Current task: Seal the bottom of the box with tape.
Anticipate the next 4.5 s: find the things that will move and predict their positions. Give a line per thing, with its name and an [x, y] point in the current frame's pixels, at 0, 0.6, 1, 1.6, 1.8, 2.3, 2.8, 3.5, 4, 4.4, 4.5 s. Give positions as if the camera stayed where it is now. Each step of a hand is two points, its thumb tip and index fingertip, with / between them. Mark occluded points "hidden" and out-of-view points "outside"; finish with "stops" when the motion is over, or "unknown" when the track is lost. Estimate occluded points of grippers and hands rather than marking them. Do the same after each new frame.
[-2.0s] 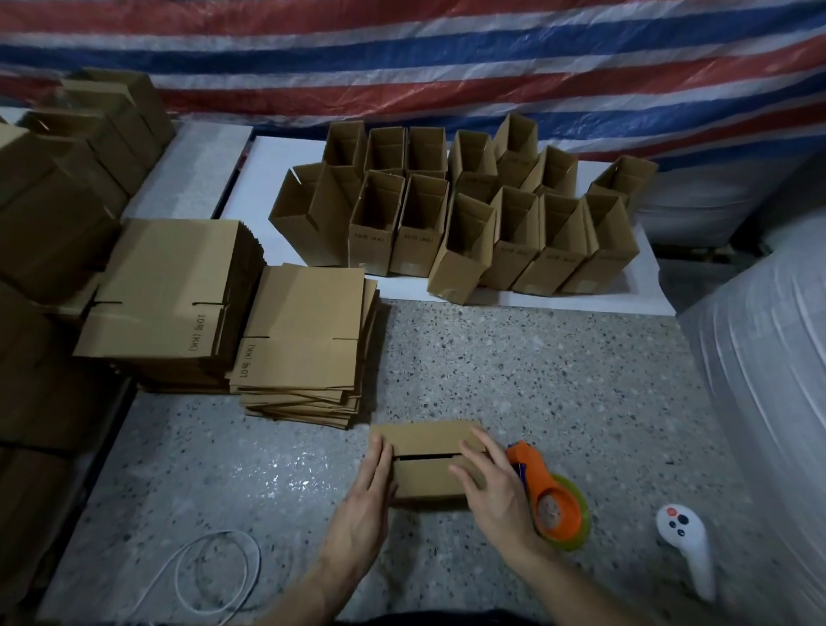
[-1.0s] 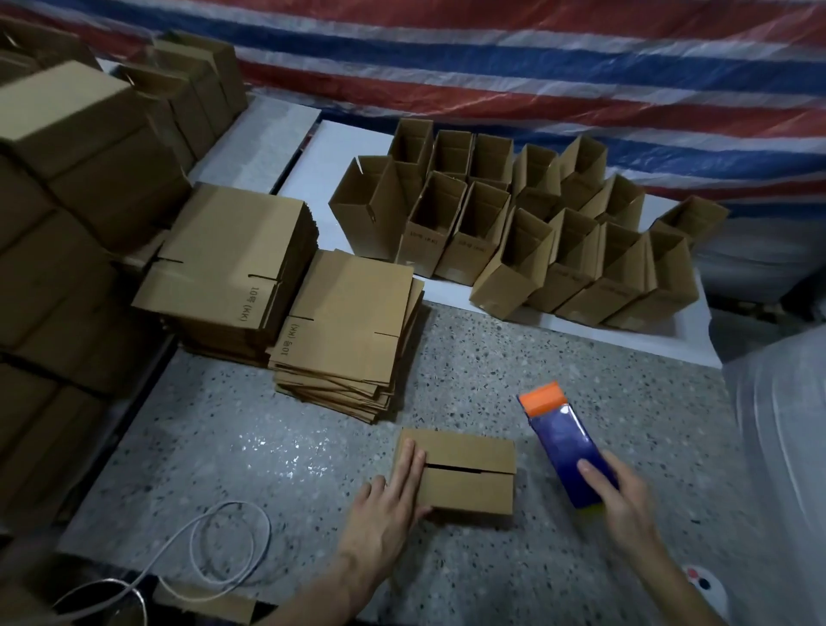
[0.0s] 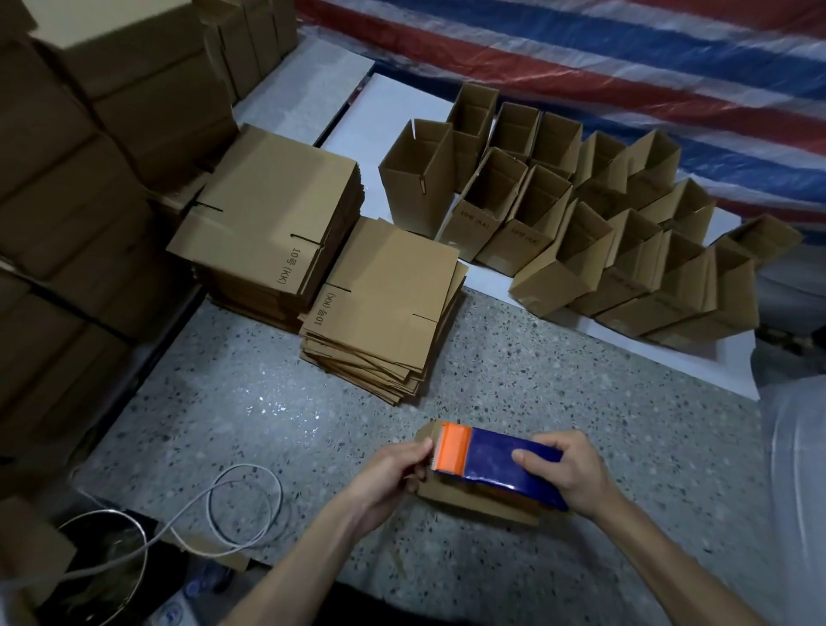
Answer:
small cardboard box: [478, 480] [477, 480] [477, 480] [493, 485] [500, 484] [516, 486] [511, 482] [512, 481] [512, 480] [500, 484] [499, 488]
orange and blue tape dispenser: [497, 465] [512, 477] [500, 480] [530, 484] [612, 505] [631, 520] [658, 541] [577, 517] stops
left hand: [439, 443]/[440, 461] [398, 457]/[400, 471] [407, 464]/[402, 468] [443, 462]/[437, 430] [445, 464]/[436, 430] [475, 460]/[455, 446] [462, 461]/[456, 419] [464, 460]/[450, 419] [465, 458]/[450, 420] [448, 429]/[456, 449] [447, 423]/[469, 475]
right hand: [511, 453]/[539, 480] [517, 461]/[533, 481] [499, 466]/[523, 485] [526, 471]/[538, 485] [607, 494]/[641, 521] [627, 505]/[663, 532] [672, 529]/[703, 562] [577, 487]/[607, 503] [578, 484]/[587, 483] [563, 452]/[539, 469] [559, 450]/[540, 465]

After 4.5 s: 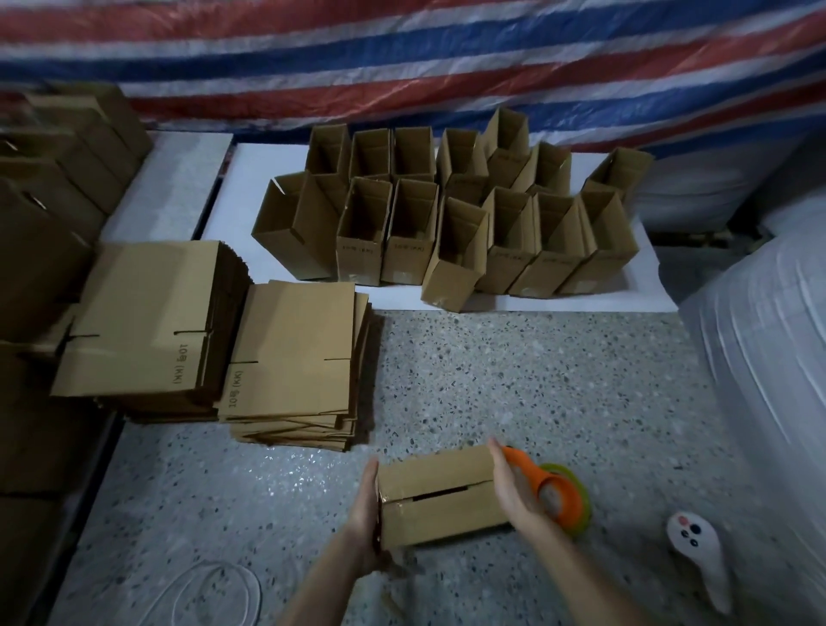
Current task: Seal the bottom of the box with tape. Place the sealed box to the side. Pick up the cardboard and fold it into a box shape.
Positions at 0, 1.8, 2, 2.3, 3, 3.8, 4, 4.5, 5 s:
small cardboard box: [441, 496] [660, 313] [667, 282] [658, 264] [639, 228] stops
foldable cardboard box: [290, 348] [290, 348] [290, 348] [290, 348] [290, 348] [297, 355] [296, 332] [405, 473] [405, 484]
left hand: [376, 453]/[419, 492] [573, 278]/[578, 270] [554, 278]/[557, 265] unknown
right hand: [491, 434]/[491, 452] [706, 343]/[705, 335] [708, 306]/[711, 299] unknown

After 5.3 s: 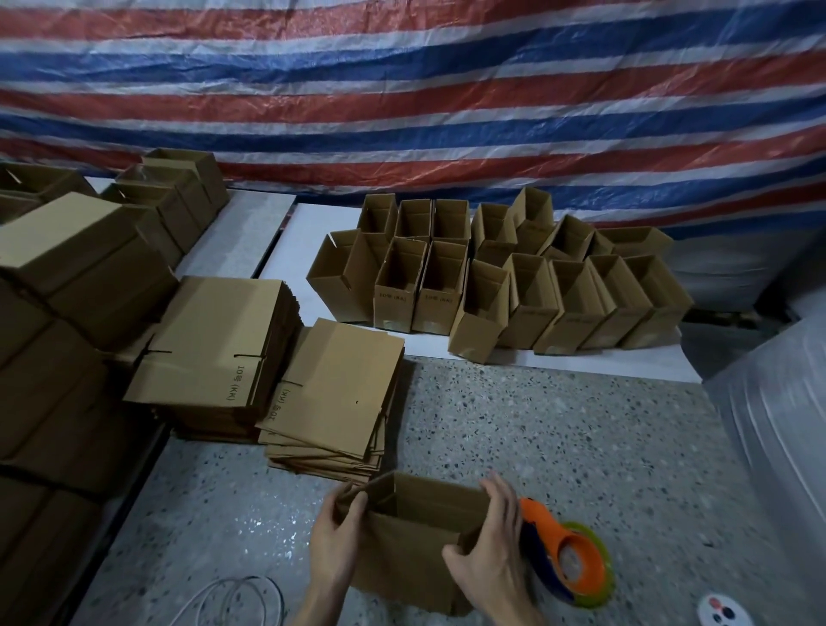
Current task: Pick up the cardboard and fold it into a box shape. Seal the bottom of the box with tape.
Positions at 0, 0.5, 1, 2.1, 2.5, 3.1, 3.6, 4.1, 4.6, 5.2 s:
orange and blue tape dispenser: [565, 554] [565, 554] [565, 554] [565, 554] [565, 554] [565, 554] [565, 554] [565, 554] [565, 554] [545, 529]
foldable cardboard box: [416, 540] [438, 547] [439, 547] [442, 550] [443, 554] stops
left hand: [361, 491]/[358, 487] [383, 527]/[368, 551] [375, 529]/[378, 539] [403, 551]/[395, 553] [397, 562]/[403, 547] [409, 564]/[407, 546] [417, 548]/[360, 488] [418, 551]/[395, 496] [409, 570]/[390, 519] [411, 568]/[389, 522]
right hand: [447, 545]/[476, 481] [500, 583]/[485, 478] [510, 505]/[513, 482] [481, 530]/[504, 546] [482, 547]/[485, 538] [477, 564]/[482, 529] [470, 545]/[512, 478] [469, 545]/[486, 500] [486, 567]/[484, 527] [547, 540]/[556, 558]

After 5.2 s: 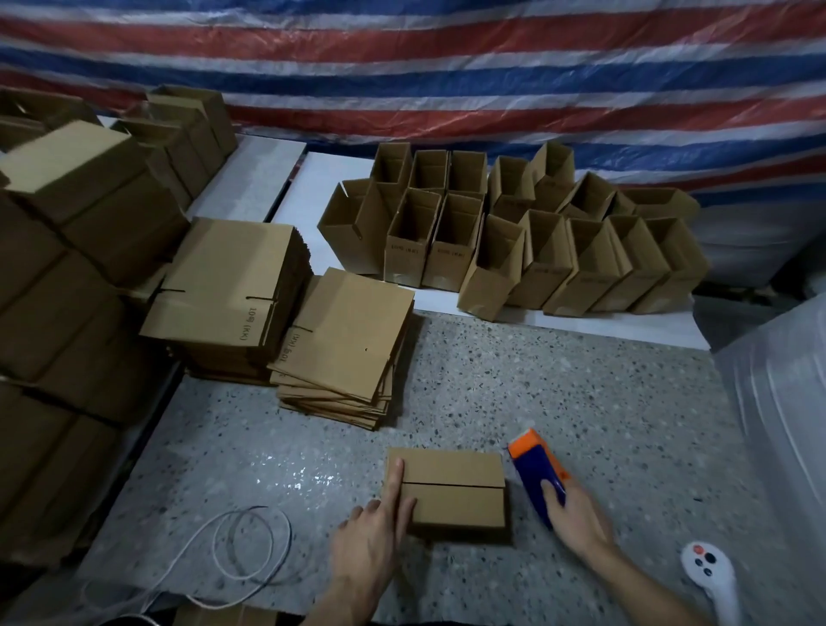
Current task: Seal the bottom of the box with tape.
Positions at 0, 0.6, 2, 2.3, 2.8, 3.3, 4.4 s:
orange and blue tape dispenser: [542, 478] [460, 476] [465, 480] [463, 480] [454, 484] [456, 483] [631, 501]
left hand: [415, 499]/[396, 457] [412, 499]/[399, 468] [374, 493]/[379, 492] [360, 486]/[368, 496] [384, 490]/[380, 492] [390, 479]/[399, 468] [398, 473]/[403, 469]
right hand: [545, 485]/[552, 502] [469, 461]/[493, 481] [456, 460]/[483, 477] [456, 458]/[480, 480] [439, 464]/[470, 481] [438, 463]/[467, 475] [627, 487]/[659, 505]

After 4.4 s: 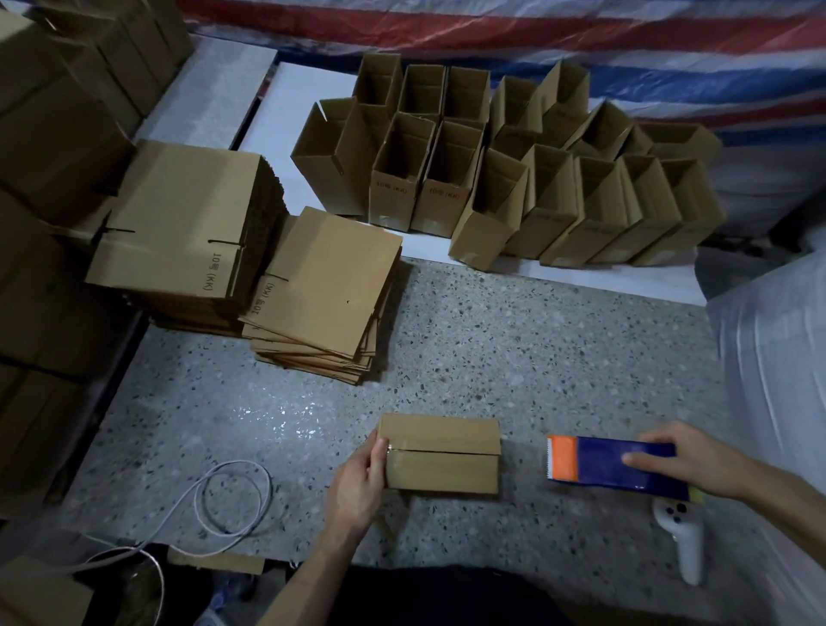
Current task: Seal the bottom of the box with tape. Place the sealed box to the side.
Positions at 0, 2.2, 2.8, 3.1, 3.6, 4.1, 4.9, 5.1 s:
orange and blue tape dispenser: [619, 466] [520, 472] stops
foldable cardboard box: [439, 453] [453, 434] [487, 339] [483, 339] [520, 325] [641, 299] [643, 247] [643, 242]
left hand: [381, 436]/[387, 429] [392, 388]/[406, 405] [472, 384]/[461, 342] [467, 366]/[454, 351] [489, 330]/[490, 325] [518, 294]/[526, 289] [457, 322]/[465, 308] [457, 329]/[449, 319]
right hand: [618, 456]/[649, 473] [513, 401]/[492, 423] [487, 392]/[507, 345] [485, 359]/[503, 356] [558, 350]/[561, 334] [680, 332]/[679, 314] [666, 262]/[684, 258] [663, 249]/[694, 258]

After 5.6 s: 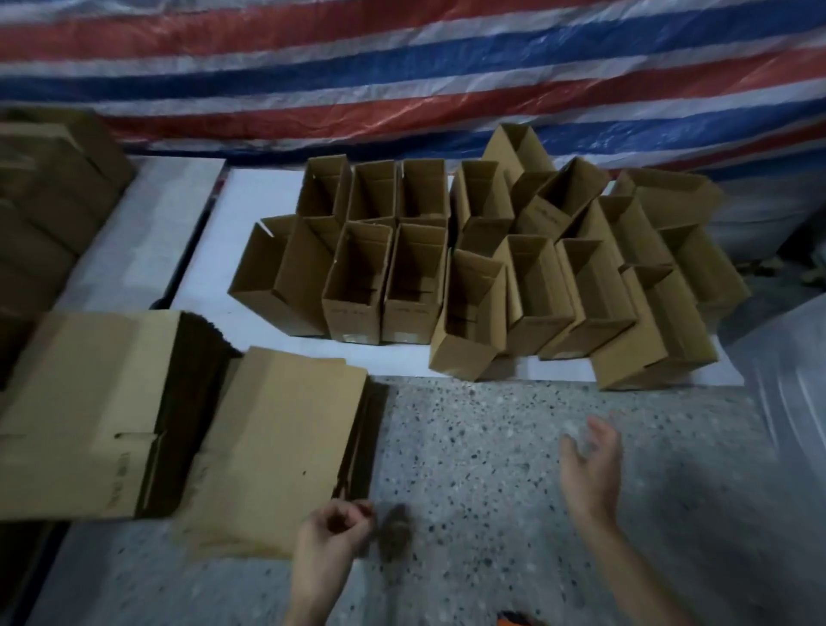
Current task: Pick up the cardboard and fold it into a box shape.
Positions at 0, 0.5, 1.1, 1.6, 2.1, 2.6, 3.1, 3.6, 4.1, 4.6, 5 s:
foldable cardboard box: [274, 452] [283, 438] [292, 473] outside outside outside outside outside outside outside outside
left hand: [372, 527]/[365, 532] [337, 509]/[305, 462] [193, 553]/[208, 503] outside outside outside outside outside outside outside outside
right hand: [574, 432]/[598, 416] [400, 508]/[399, 492] [390, 498]/[405, 461] outside outside outside outside outside outside outside outside

